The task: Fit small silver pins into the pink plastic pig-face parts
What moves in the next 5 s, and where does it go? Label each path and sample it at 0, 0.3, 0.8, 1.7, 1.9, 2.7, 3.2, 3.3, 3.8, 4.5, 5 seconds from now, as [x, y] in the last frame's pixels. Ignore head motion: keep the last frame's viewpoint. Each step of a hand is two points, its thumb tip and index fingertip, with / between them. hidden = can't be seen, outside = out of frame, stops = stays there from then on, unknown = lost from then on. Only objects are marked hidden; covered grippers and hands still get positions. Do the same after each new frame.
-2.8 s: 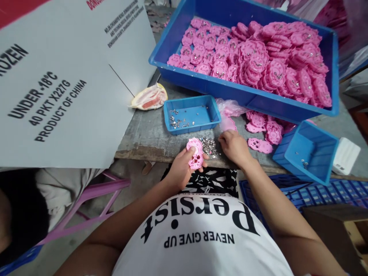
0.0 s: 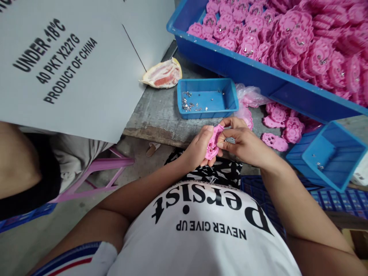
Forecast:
pink plastic pig-face part: [213, 143] [214, 143] [213, 139] [203, 132] [205, 134] [209, 133] [214, 133] [213, 133] [212, 136] [207, 135] [198, 126]
left hand: [215, 122]/[220, 138] [217, 123]/[220, 139] [220, 136]/[221, 131] [212, 134]/[208, 128] [213, 137]/[209, 130] [222, 142]/[213, 132] [220, 142]/[216, 116] [222, 146]/[216, 118] [221, 150]/[215, 124] [218, 148]/[211, 125] [200, 131]/[201, 111]
right hand: [216, 143]/[219, 148] [215, 143]/[218, 148] [223, 137]/[221, 134] [236, 138]/[235, 140] [238, 138]/[237, 140] [220, 144]/[224, 146] [227, 140]/[230, 143] [225, 140]/[228, 144] [218, 138]/[223, 143] [213, 137]/[219, 142] [218, 125]/[222, 127]

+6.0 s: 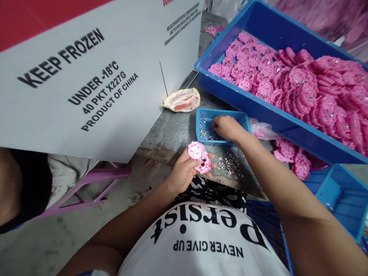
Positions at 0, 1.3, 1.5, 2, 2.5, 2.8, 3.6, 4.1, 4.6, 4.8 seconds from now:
pink plastic pig-face part: [200, 157] [194, 151] [194, 151] [194, 151] [194, 151] [193, 151] [194, 151] [195, 153] [211, 149] [212, 151]
left hand: [204, 162]/[202, 150] [201, 152]/[197, 146] [201, 152]/[197, 146] [201, 152]/[198, 146] [201, 152]/[198, 146] [201, 152]/[197, 145] [202, 153]/[197, 146] [205, 157]/[199, 147] [227, 159]/[215, 145] [230, 162]/[218, 146]
right hand: [216, 128]/[213, 128] [220, 126]/[219, 126] [220, 123]/[218, 123] [226, 126]/[220, 126] [224, 126]/[219, 126] [223, 124]/[219, 124] [225, 123]/[223, 125] [225, 126]/[234, 130] [225, 163]/[229, 161] [232, 164]/[232, 163]

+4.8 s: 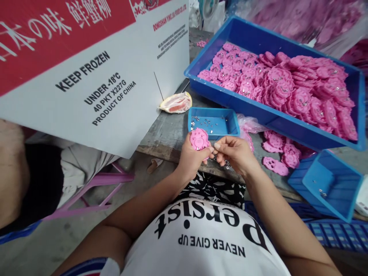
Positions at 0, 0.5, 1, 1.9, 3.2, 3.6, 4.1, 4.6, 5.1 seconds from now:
pink plastic pig-face part: [200, 140] [210, 148] [213, 151] [200, 150] [196, 150] [196, 150] [193, 149] [197, 145] [204, 145]
left hand: [215, 149]/[205, 136] [202, 128]/[218, 139] [204, 130]/[225, 144] [209, 153]/[203, 143] [201, 153]/[200, 145] [201, 153]/[199, 145] [201, 150]/[197, 143] [209, 152]/[200, 142] [206, 146]/[206, 137]
right hand: [212, 146]/[216, 150] [217, 149]/[219, 154] [217, 152]/[219, 158] [213, 144]/[213, 146] [210, 119]/[208, 120] [207, 119]/[206, 122] [206, 127]/[212, 129] [206, 150]/[210, 153] [218, 149]/[221, 153]

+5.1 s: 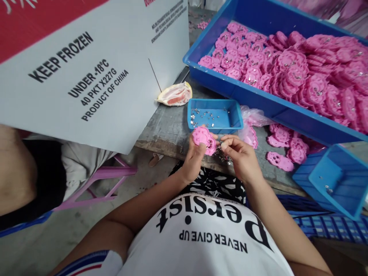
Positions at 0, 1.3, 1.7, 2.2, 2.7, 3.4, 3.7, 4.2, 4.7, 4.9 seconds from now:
pink plastic pig-face part: [205, 140] [205, 141] [201, 128] [196, 90] [203, 60] [207, 60] stops
pink plastic pig-face part: [251, 138] [251, 138] [251, 138] [251, 138] [251, 138] [251, 138] [248, 137] [237, 183] [208, 145] [210, 141]
left hand: [207, 142]/[207, 131] [213, 147]/[208, 134] [209, 136]/[204, 122] [191, 86]/[195, 85] [175, 135]/[174, 125] [180, 134]/[175, 122] [182, 135]/[177, 124] [240, 183]/[243, 165] [215, 145]/[209, 140] [217, 141]/[210, 135]
right hand: [220, 144]/[222, 149] [220, 145]/[220, 144] [209, 138]/[210, 127] [198, 99]/[201, 81] [198, 58]/[210, 49] [255, 117]/[257, 122] [246, 144]/[254, 133] [247, 187]/[234, 168] [217, 160]/[217, 151] [210, 152]/[209, 146]

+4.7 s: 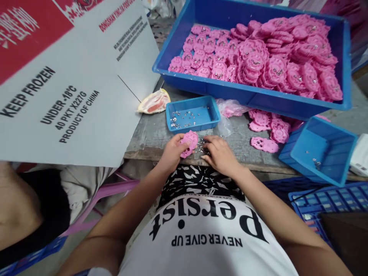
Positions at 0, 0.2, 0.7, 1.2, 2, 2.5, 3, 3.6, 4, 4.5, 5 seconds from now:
pink plastic pig-face part: [189, 143] [190, 139] [184, 137] [179, 137] [184, 143] [191, 143] [194, 144] [196, 146] [199, 149] stops
left hand: [193, 142]/[189, 138] [195, 138]/[190, 134] [187, 135]/[183, 134] [182, 134]/[178, 134] [188, 143]/[189, 137] [194, 140]/[196, 139] [192, 135]/[202, 141] [204, 143]/[203, 144] [187, 133]/[209, 138] [188, 133]/[212, 141] [205, 148]/[205, 143]
right hand: [203, 155]/[202, 147] [196, 150]/[195, 144] [209, 138]/[207, 137] [210, 138]/[210, 139] [214, 140]/[215, 141] [209, 142]/[213, 146] [206, 146]/[211, 150] [206, 147]/[210, 154] [206, 149]/[208, 156] [206, 150]/[208, 158] [212, 146]/[213, 148]

